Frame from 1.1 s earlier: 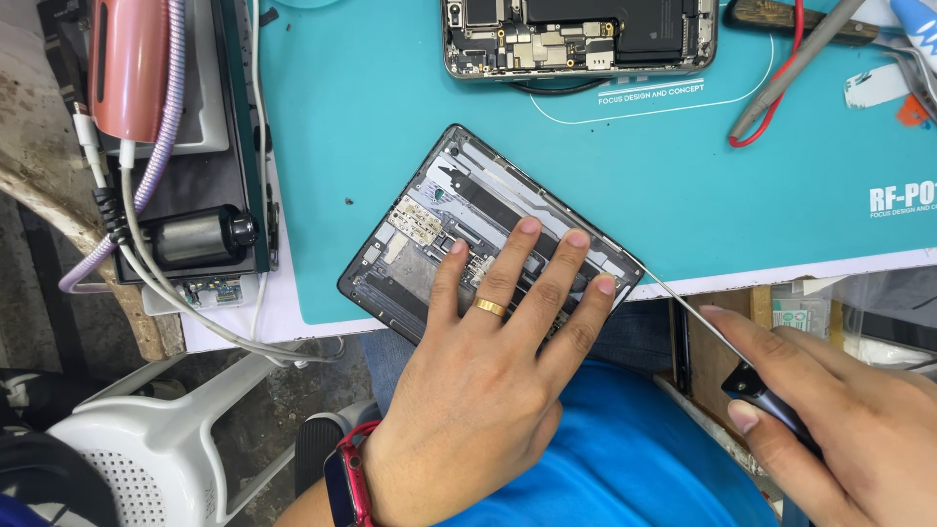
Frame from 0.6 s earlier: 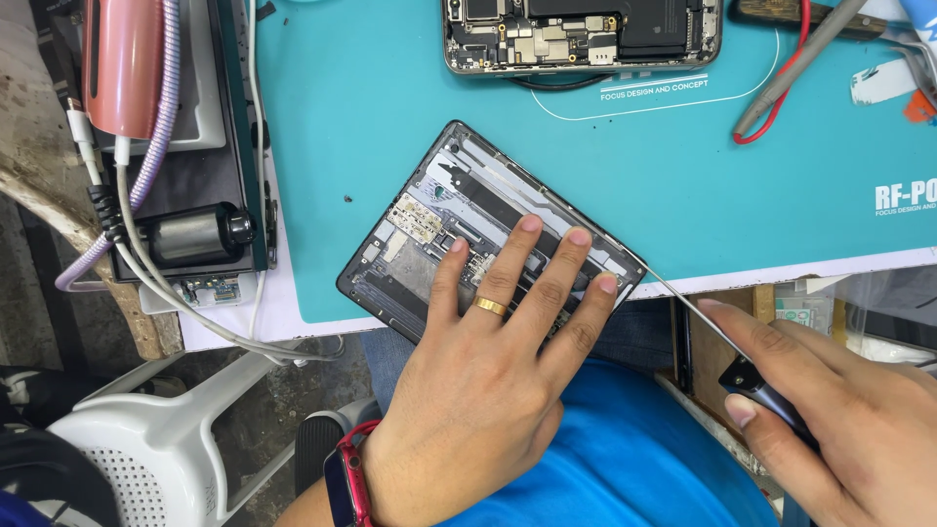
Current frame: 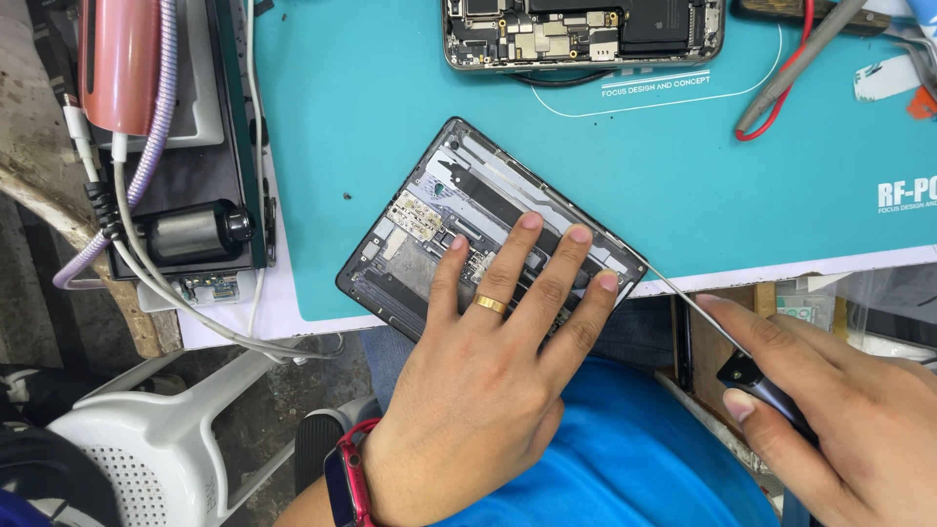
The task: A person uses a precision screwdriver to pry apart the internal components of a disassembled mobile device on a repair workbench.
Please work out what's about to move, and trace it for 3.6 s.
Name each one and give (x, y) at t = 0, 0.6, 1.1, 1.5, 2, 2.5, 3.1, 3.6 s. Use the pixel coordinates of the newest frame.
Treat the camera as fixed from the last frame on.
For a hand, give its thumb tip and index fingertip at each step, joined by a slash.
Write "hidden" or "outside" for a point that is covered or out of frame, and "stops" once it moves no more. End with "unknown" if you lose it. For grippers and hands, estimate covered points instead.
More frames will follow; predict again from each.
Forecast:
dark-handled precision screwdriver: (744, 375) (741, 370) (735, 364) (807, 360) (729, 511) (765, 503) (739, 512) (659, 437)
left hand: (548, 377)/(615, 274) (549, 375)/(616, 275) (550, 376)/(617, 275) (592, 384)/(612, 277) (609, 470)/(569, 490) (589, 476)/(571, 497) (616, 470)/(599, 482) (723, 520)/(683, 350)
right hand: (737, 393)/(708, 288) (739, 392)/(705, 284) (731, 388)/(701, 284) (782, 400)/(757, 297) outside/(708, 474) outside/(787, 470) outside/(718, 482) outside/(687, 346)

